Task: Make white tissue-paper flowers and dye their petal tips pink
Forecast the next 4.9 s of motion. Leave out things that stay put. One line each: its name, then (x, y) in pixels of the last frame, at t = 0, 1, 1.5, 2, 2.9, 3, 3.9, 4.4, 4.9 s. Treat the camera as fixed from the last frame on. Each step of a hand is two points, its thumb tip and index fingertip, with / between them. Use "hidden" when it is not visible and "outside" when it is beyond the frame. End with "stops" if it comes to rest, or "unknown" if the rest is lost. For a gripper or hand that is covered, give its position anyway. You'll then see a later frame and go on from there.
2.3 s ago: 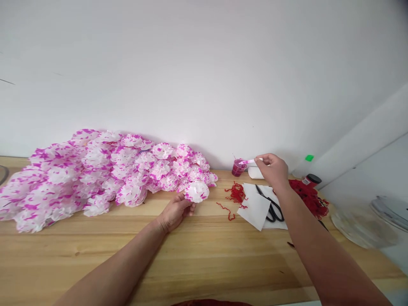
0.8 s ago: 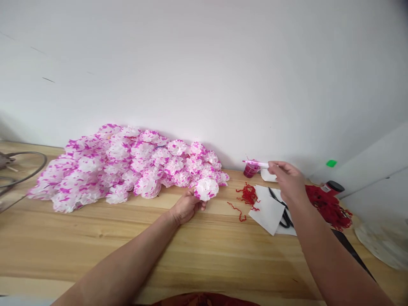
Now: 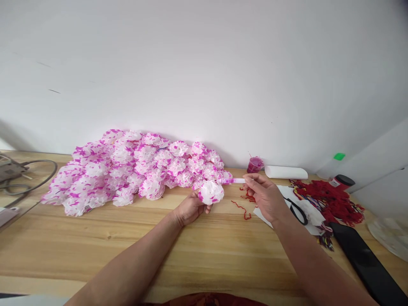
white dye applicator stick with pink tip: (236, 180) (233, 184) (233, 185) (244, 175) (263, 165) (258, 166) (262, 165) stops
right hand: (246, 178)/(244, 178) (242, 184)/(242, 182) (240, 184)/(240, 182) (258, 174)/(257, 171) (264, 163)/(265, 160) (256, 168)/(257, 166) (211, 203)/(211, 202) (214, 200)/(215, 196) (217, 203)/(220, 198)

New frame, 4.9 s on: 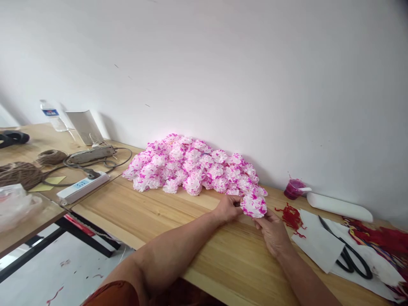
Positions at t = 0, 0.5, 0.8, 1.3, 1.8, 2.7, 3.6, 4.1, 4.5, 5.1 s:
white and pink tissue-paper flower: (254, 205) (253, 205) (273, 180) (264, 178) (264, 186) stops
white tissue-paper sheet: (317, 242) (317, 242) (317, 242) (317, 242) (317, 242) (323, 247) (276, 280) (263, 287) (258, 296) (254, 292)
left hand: (253, 212)/(248, 212) (252, 213)/(250, 213) (249, 206)/(247, 207) (249, 204)/(246, 206) (250, 203)/(246, 205) (251, 206)/(245, 206) (268, 230)/(264, 223) outside/(245, 293) outside/(237, 304) outside
right hand: (251, 214)/(254, 211) (252, 210)/(252, 208) (269, 185)/(271, 185) (265, 181)/(266, 183) (280, 190)/(279, 190) (328, 267)/(323, 267) outside/(272, 305) outside outside outside

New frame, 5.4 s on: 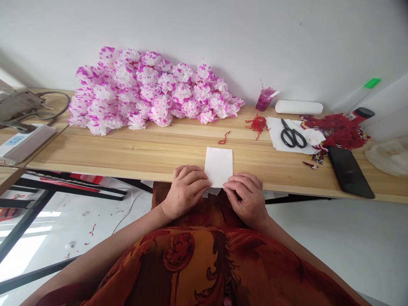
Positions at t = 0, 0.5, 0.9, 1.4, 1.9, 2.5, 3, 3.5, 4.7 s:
left hand: (207, 185)/(211, 184) (206, 186)/(208, 185) (206, 187)/(205, 186) (206, 186)/(202, 189) (206, 184)/(210, 183) (206, 186)/(210, 185) (207, 186)/(205, 187) (206, 185)/(211, 183) (206, 186)/(202, 187)

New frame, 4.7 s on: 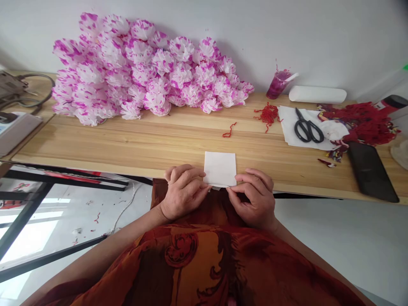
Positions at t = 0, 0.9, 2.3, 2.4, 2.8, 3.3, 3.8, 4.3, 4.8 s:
white tissue-paper sheet: (220, 169) (220, 171) (221, 174) (221, 173) (221, 173) (221, 176) (221, 175) (220, 178) (220, 178)
left hand: (209, 184)/(204, 186) (207, 185)/(208, 185) (208, 184)/(206, 186) (208, 183)/(206, 186) (207, 184)/(213, 183) (207, 185)/(208, 186) (207, 184)/(213, 182) (207, 186)/(208, 185) (206, 185)/(207, 186)

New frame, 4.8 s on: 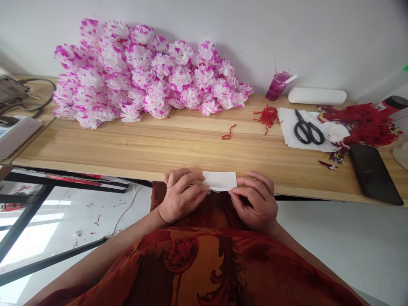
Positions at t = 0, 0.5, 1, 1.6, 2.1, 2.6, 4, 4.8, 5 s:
white tissue-paper sheet: (219, 181) (220, 180) (220, 183) (219, 182) (220, 185) (220, 184) (219, 187) (220, 172) (222, 164)
left hand: (205, 187)/(206, 189) (205, 187)/(209, 186) (206, 188)/(206, 189) (206, 188)/(208, 187) (206, 188)/(206, 189) (205, 188)/(211, 185) (205, 188)/(209, 185) (214, 173)/(214, 171) (215, 164)/(214, 164)
right hand: (234, 190)/(234, 192) (234, 190)/(232, 189) (234, 191)/(234, 194) (234, 190)/(231, 189) (233, 191)/(234, 194) (233, 190)/(231, 189) (233, 190)/(230, 189) (232, 175)/(230, 177) (232, 167)/(229, 165)

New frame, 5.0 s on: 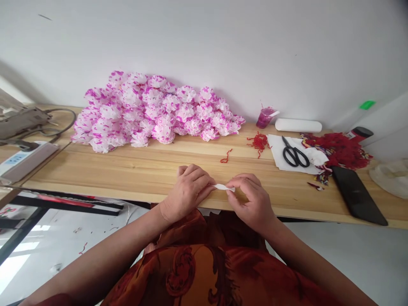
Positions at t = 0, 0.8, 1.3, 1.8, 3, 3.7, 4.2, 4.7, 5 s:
white tissue-paper sheet: (221, 187) (227, 164) (222, 147) (224, 149) (220, 149) (216, 139) (220, 141) (218, 140) (216, 138)
short piece of red yarn: (226, 157) (226, 157) (226, 157) (226, 157) (226, 157) (223, 159) (219, 149) (220, 151) (216, 150)
left hand: (215, 187)/(214, 187) (224, 164)/(222, 161) (222, 146)/(219, 148) (219, 148)/(219, 148) (216, 148)/(216, 149) (214, 140)/(210, 143) (221, 142)/(217, 147) (218, 142)/(214, 143) (212, 140)/(212, 140)
right hand: (230, 189)/(228, 188) (229, 164)/(226, 163) (229, 147)/(226, 147) (226, 151)/(224, 148) (226, 149)/(224, 150) (225, 157)/(224, 157) (225, 150)/(224, 151) (220, 150)/(221, 151) (220, 155)/(219, 159)

